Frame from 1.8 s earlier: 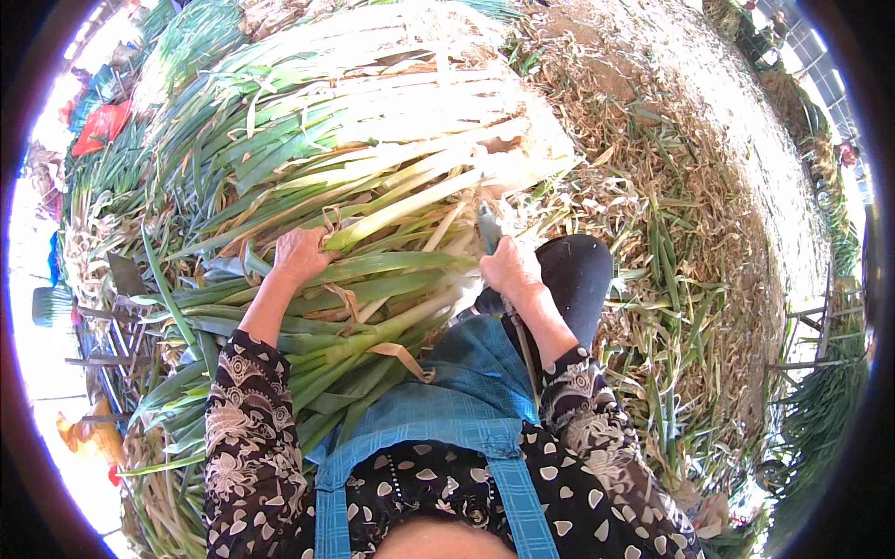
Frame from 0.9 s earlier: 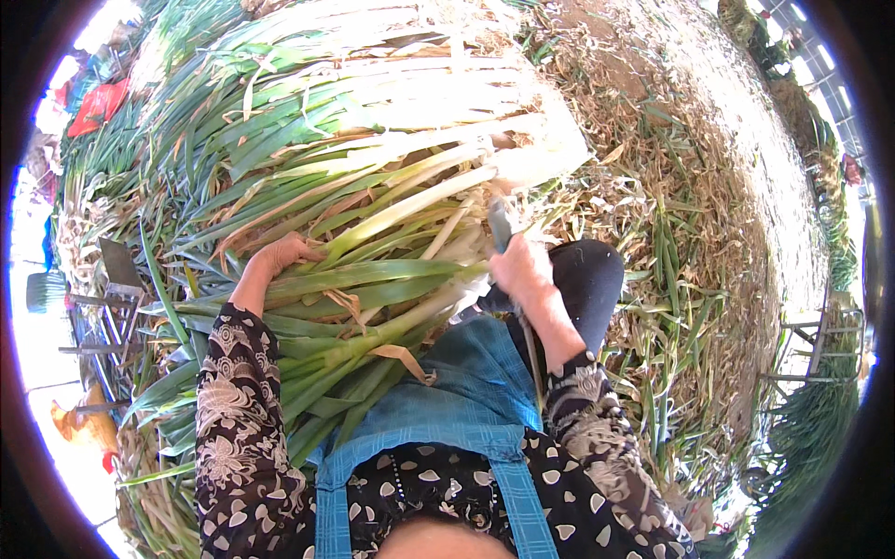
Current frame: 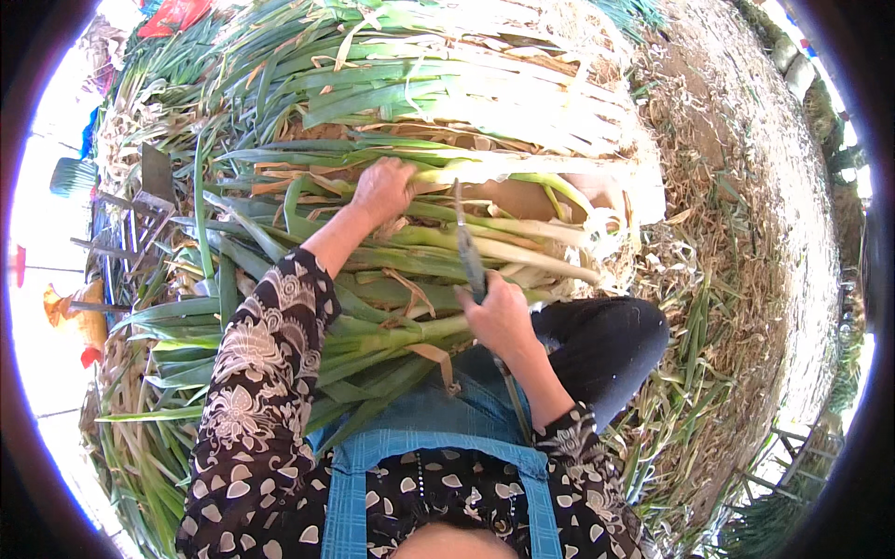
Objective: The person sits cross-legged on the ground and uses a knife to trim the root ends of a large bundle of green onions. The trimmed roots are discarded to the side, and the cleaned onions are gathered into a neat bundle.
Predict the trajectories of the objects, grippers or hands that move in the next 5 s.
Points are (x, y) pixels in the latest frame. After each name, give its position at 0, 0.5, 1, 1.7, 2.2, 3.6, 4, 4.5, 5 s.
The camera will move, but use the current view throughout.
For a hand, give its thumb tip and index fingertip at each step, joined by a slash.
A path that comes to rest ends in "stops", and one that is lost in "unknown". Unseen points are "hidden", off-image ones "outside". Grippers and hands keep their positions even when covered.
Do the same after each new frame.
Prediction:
grey-handled trimming tool: (470, 257) (493, 242) (496, 247) (519, 247) (509, 268) (559, 260) (542, 253) (513, 272) (506, 288)
green onion: (427, 176) (431, 176) (456, 159) (470, 157) (468, 180) (406, 190) (410, 218) (401, 251) (401, 251)
left hand: (417, 186)/(411, 170) (427, 182)/(424, 157) (459, 173)/(459, 147) (461, 171)/(458, 143) (453, 198)/(441, 184) (381, 197)/(388, 183) (392, 230)/(401, 200) (419, 246)/(413, 230) (428, 113)/(431, 84)
right hand: (460, 292)/(483, 289) (474, 275)/(496, 277) (482, 279)/(502, 277) (503, 275)/(519, 275) (497, 289)/(521, 292) (540, 294)/(547, 292) (539, 278)/(551, 282) (500, 299)/(522, 298) (494, 324)/(514, 310)

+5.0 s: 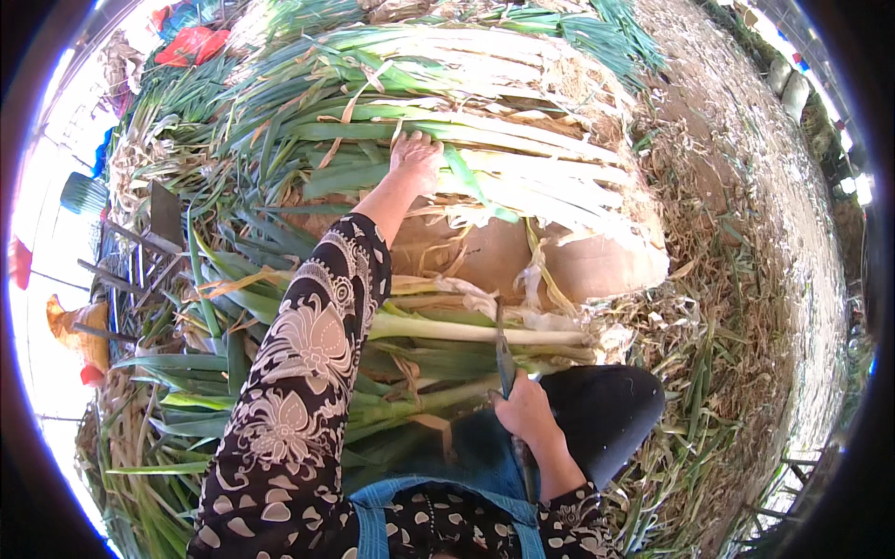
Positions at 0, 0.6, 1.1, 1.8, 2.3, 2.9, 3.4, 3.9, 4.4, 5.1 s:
grey-handled trimming tool: (505, 361) (451, 368) (505, 356) (530, 346) (549, 337) (523, 312) (494, 323) (517, 338) (541, 323) (554, 300)
green onion: (427, 165) (428, 264) (441, 261) (439, 279) (415, 304) (400, 332) stops
green onion: hidden (424, 249) (448, 255) (448, 255) (448, 255) (448, 255) (446, 256) (447, 274) (430, 306) (413, 324)
left hand: (430, 182)/(433, 152) (423, 275)/(416, 247) (428, 273)/(427, 243) (419, 279)/(418, 267) (413, 315)/(400, 289) (412, 311)/(402, 298) (439, 260)/(433, 240) (446, 283)/(440, 256) (419, 317)/(403, 293) (376, 343)/(371, 316)
right hand: (492, 396)/(513, 381) (462, 407)/(480, 398) (481, 383)/(510, 383) (513, 375)/(536, 378) (535, 366)/(550, 373) (507, 344)/(526, 350) (473, 357)/(497, 358) (489, 365)/(514, 370) (521, 354)/(536, 358) (525, 330)/(542, 337)

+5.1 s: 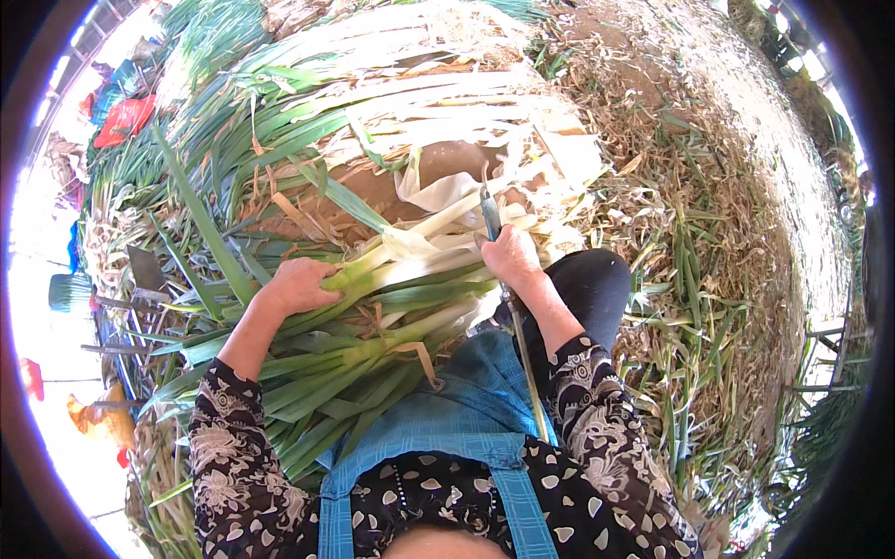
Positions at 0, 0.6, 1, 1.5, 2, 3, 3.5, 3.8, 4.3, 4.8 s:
grey-handled trimming tool: (489, 212) (472, 244) (476, 243) (464, 254) (470, 260) (416, 281) (419, 275) (445, 232) (458, 254) (452, 277)
green onion: (361, 264) (346, 241) (334, 241) stops
green onion: hidden hidden (342, 151) (347, 127) (374, 205) (375, 204) (359, 207) (376, 211) (349, 292) (334, 238)
left hand: (338, 295)/(331, 276) (336, 264)/(328, 252) (367, 166)/(357, 144) (359, 134)/(347, 115) (367, 225)/(358, 207) (373, 226)/(360, 213) (350, 210)/(347, 214) (373, 233)/(362, 221) (349, 303)/(343, 291) (327, 247)/(317, 240)
right hand: (471, 246)/(493, 251) (469, 265)/(494, 271) (464, 274)/(484, 273) (455, 285)/(472, 275) (459, 292)/(477, 281) (426, 310)/(445, 295) (428, 296)/(450, 286) (441, 273)/(460, 265) (447, 285)/(474, 278) (453, 306)/(474, 300)

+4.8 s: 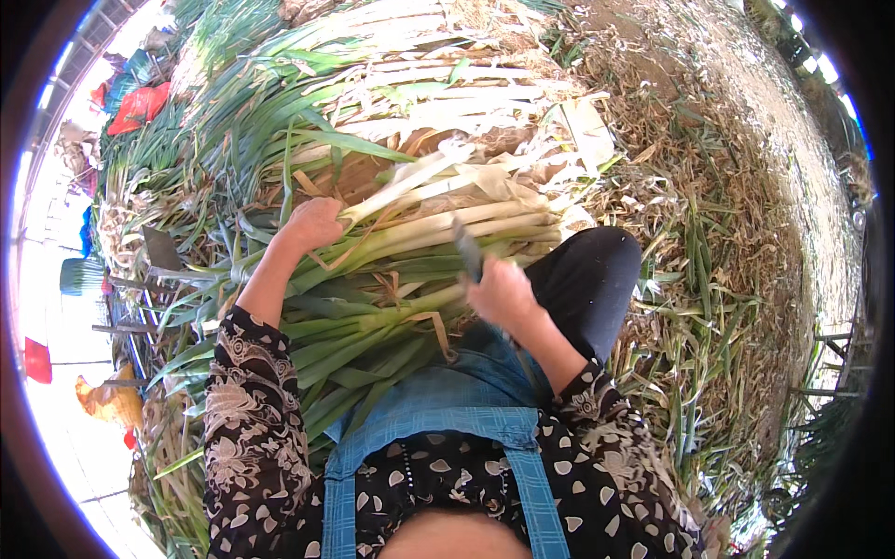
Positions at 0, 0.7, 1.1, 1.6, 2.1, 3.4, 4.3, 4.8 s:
grey-handled trimming tool: (467, 252) (487, 237) (484, 234) (468, 249) (473, 261) (431, 254) (438, 265) (447, 260)
green onion: (351, 214) (358, 256) (365, 275) stops
green onion: hidden hidden hidden (356, 147) (362, 196) (382, 183) (374, 222) (364, 226)
left hand: (345, 221)/(335, 215) (345, 268)/(346, 253) (378, 251)/(365, 236) (360, 154)/(356, 135) (354, 194)/(355, 194) (376, 195)/(363, 187) (373, 238)/(358, 226) (364, 246)/(348, 238)
right hand: (467, 279)/(487, 275) (477, 265)/(500, 263) (478, 266)/(495, 261) (465, 283)/(472, 279) (467, 295)/(478, 280) (434, 284)/(454, 272) (453, 301)/(468, 291) (458, 296)/(475, 286)

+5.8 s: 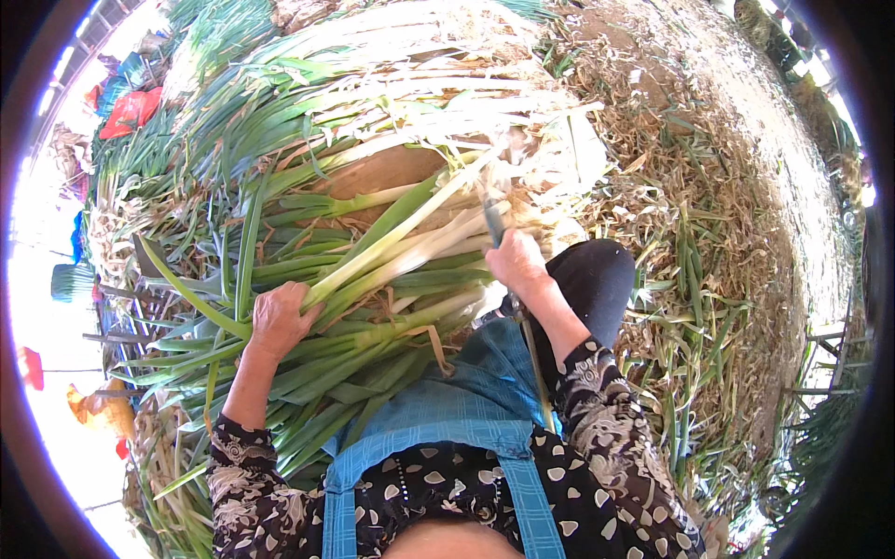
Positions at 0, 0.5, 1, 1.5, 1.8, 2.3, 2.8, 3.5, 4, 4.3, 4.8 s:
grey-handled trimming tool: (492, 221) (470, 233) (477, 246) (431, 264) (427, 270) (425, 263) (395, 294) (416, 262) (428, 271) (404, 272) (402, 276)
green onion: (324, 286) (316, 293) (306, 290) stops
green onion: hidden (327, 163) (340, 168) (341, 216) (344, 208) (351, 216) (347, 219) (316, 219) (360, 219) hidden hidden
green onion: hidden hidden hidden hidden hidden hidden hidden (310, 164) (335, 164) (347, 200) (355, 201)
left hand: (320, 306)/(306, 296) (313, 316)/(290, 310) (340, 180)/(340, 174) (341, 215)/(333, 221) (332, 228)/(328, 218) (344, 224)/(328, 224) (344, 240)/(330, 223) (304, 208)/(301, 208) (325, 181)/(324, 169) (340, 213)/(337, 201) (334, 207)/(335, 202)
right hand: (489, 250)/(504, 251) (468, 259)/(488, 262) (469, 278)/(489, 269) (430, 307)/(445, 297) (425, 307)/(443, 300) (428, 297)/(444, 290) (415, 319)/(428, 307) (416, 295)/(434, 286) (426, 300)/(437, 291) (407, 303)/(418, 289) (415, 299)/(434, 290)

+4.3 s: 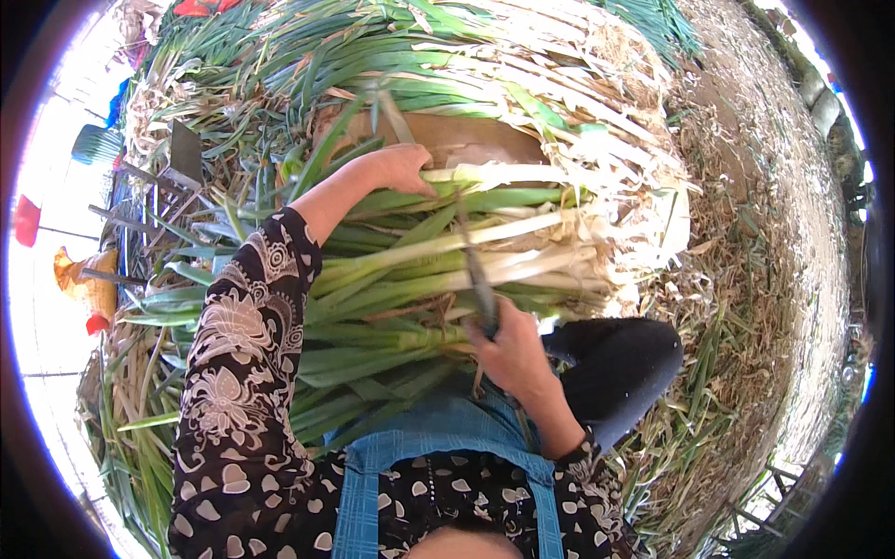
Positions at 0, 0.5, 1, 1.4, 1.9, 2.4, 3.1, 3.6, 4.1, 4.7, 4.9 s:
grey-handled trimming tool: (480, 288) (473, 288) (520, 280) (527, 274) (547, 256) (534, 268) (562, 292) (543, 292) (535, 293) (509, 274) (499, 276)
green onion: (438, 179) (450, 186) (438, 196) (428, 212) (380, 239) (371, 247) (381, 291) stops
green onion: hidden hidden hidden hidden hidden hidden (478, 89) (478, 89) (490, 119) (477, 180) (476, 180)
left hand: (423, 188)/(422, 172) (421, 181)/(424, 175) (423, 212)/(412, 188) (407, 228)/(404, 203) (367, 258)/(363, 234) (358, 271)/(355, 234) (473, 81)/(481, 62) (470, 147)/(470, 137) (472, 127)/(475, 110) (468, 193)/(466, 170) (472, 194)/(463, 178)
right hand: (472, 323)/(487, 310) (479, 318)/(499, 314) (499, 313)/(519, 313) (519, 307)/(539, 308) (535, 291)/(542, 291) (515, 304)/(535, 303) (542, 330)/(551, 320) (529, 337)/(538, 327) (522, 324)/(533, 317) (490, 319)/(513, 316) (489, 311)/(513, 309)

